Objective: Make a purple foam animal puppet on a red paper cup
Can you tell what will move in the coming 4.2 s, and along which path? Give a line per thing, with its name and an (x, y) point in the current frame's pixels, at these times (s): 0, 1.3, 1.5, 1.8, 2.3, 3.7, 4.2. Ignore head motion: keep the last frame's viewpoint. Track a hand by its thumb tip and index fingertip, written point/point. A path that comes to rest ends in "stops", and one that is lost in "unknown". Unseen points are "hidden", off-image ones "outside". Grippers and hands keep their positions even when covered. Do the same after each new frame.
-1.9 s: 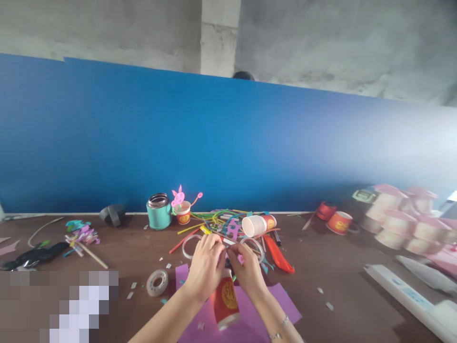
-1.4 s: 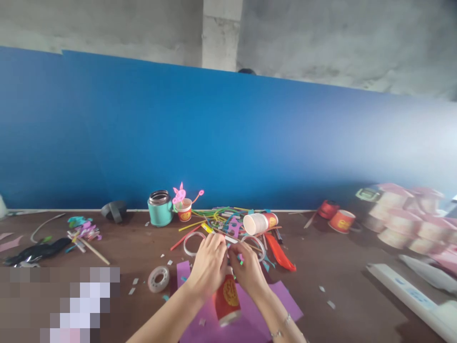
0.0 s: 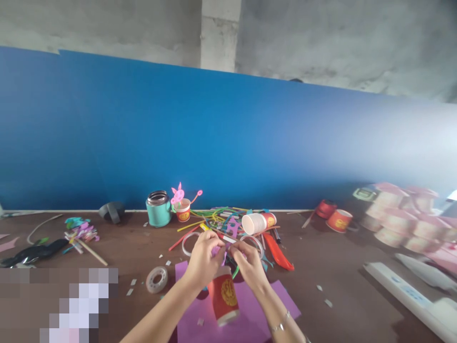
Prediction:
left hand: (223, 247)/(226, 253) (223, 244)/(224, 252) (225, 249)/(228, 255) (220, 247)/(223, 254) (185, 252)/(185, 254) (197, 266)/(195, 271) (201, 262)/(202, 271)
right hand: (234, 248)/(231, 257) (236, 244)/(233, 241) (231, 250)/(228, 246) (238, 254)/(233, 241) (230, 242)/(229, 242) (198, 246)/(195, 242) (200, 251)/(191, 248)

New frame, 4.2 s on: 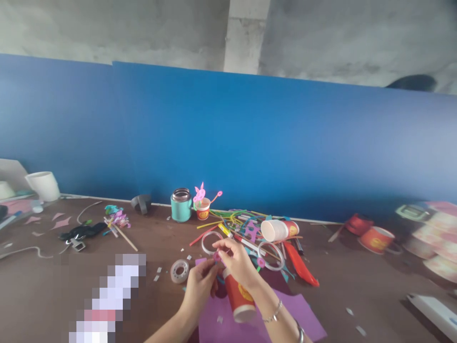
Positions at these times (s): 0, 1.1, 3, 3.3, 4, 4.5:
red paper cup puppet with purple foam head: (241, 294) (241, 294) (225, 276) (225, 259) (225, 260) (219, 273)
small purple foam paw circle: (217, 256) (218, 257) (193, 247) (193, 236) (191, 240) (189, 243)
left hand: (222, 262)/(222, 271) (220, 262)/(222, 265) (214, 249)/(213, 244) (221, 247)/(215, 227) (218, 249)/(216, 230) (209, 238)/(212, 232)
right hand: (221, 251)/(213, 247) (221, 252)/(213, 247) (233, 262)/(229, 268) (236, 246)/(228, 243) (232, 242)/(233, 232) (220, 259)/(221, 248)

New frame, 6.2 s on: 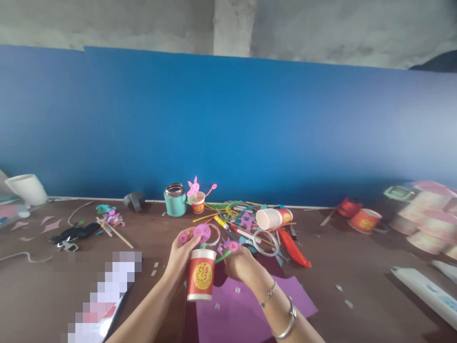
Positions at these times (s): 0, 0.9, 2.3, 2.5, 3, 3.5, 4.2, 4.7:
red paper cup puppet with purple foam head: (202, 274) (205, 278) (213, 283) stops
small purple foam paw circle: (184, 237) (186, 241) (180, 252) stops
white double-sided tape strip: hidden hidden (240, 223) (237, 218) (233, 219) (234, 224) (244, 232) hidden
left hand: (202, 235)/(198, 229) (206, 238)/(200, 234) (235, 232)/(237, 221) (235, 236)/(239, 219) (233, 228)/(234, 231) (232, 226)/(233, 230) (220, 214)/(221, 212) (234, 225)/(235, 219)
right hand: (227, 267)/(222, 268) (230, 251)/(229, 254) (246, 231)/(244, 235) (239, 225)/(236, 229) (239, 229)/(232, 229) (235, 227)/(238, 236) (252, 232)/(253, 240) (236, 217)/(233, 220)

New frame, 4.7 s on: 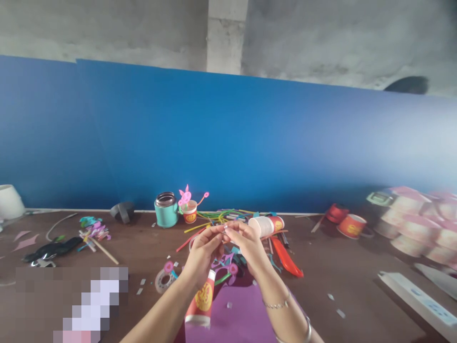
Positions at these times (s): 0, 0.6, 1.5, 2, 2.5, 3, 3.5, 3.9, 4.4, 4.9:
left hand: (225, 235)/(226, 229) (216, 227)/(206, 213) (218, 229)/(208, 214) (216, 229)/(209, 216) (217, 234)/(219, 245) (218, 232)/(221, 240) (217, 237)/(224, 238) (217, 239)/(226, 241) stops
right hand: (226, 227)/(224, 230) (218, 240)/(217, 247) (220, 237)/(224, 247) (218, 237)/(219, 242) (225, 234)/(221, 234) (227, 233)/(223, 237) (228, 234)/(224, 237) (228, 235)/(226, 244) stops

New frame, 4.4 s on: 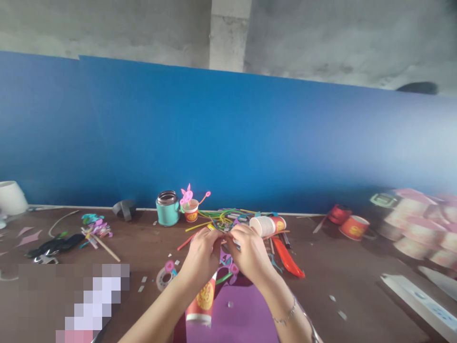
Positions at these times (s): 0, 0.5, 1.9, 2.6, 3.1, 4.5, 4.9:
red paper cup puppet with purple foam head: (203, 299) (203, 299) (203, 297) (211, 309) (211, 309) (189, 278) (195, 292)
left hand: (218, 238)/(228, 242) (219, 240)/(228, 241) (199, 250)/(204, 231) (214, 257)/(222, 233) (214, 259)/(221, 235) (191, 229)/(189, 232) (200, 241)/(201, 229)
right hand: (230, 236)/(228, 245) (231, 238)/(228, 246) (228, 236)/(226, 236) (229, 241)/(224, 244) (227, 243)/(224, 244) unknown

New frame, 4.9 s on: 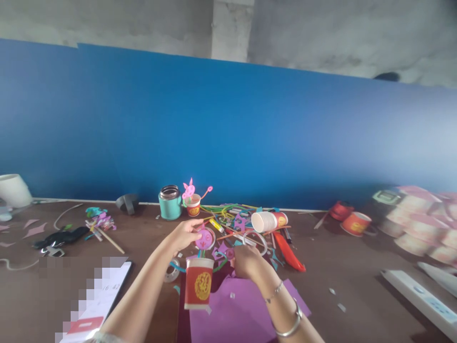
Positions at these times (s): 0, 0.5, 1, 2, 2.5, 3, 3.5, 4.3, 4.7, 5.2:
red paper cup puppet with purple foam head: (199, 283) (198, 275) (191, 275) (185, 263) stops
white double-sided tape strip: hidden hidden hidden hidden (241, 239) (233, 219) (232, 220) (230, 223) (231, 229) (240, 237)
left hand: (203, 235)/(204, 223) (189, 237)/(191, 225) (190, 237)/(192, 223) (222, 248)/(233, 229) (222, 233)/(223, 232) (227, 237)/(232, 223) (226, 234)/(231, 232) (225, 235)/(229, 237) (224, 230)/(226, 235) (216, 216)/(224, 222)
right hand: (237, 270)/(233, 269) (239, 271)/(230, 265) (237, 270)/(233, 268) (238, 249)/(231, 251) (255, 247)/(252, 250) (235, 230)/(235, 234) (234, 232)/(233, 235) (234, 232)/(230, 237) (231, 228)/(232, 239) (238, 234)/(235, 237)

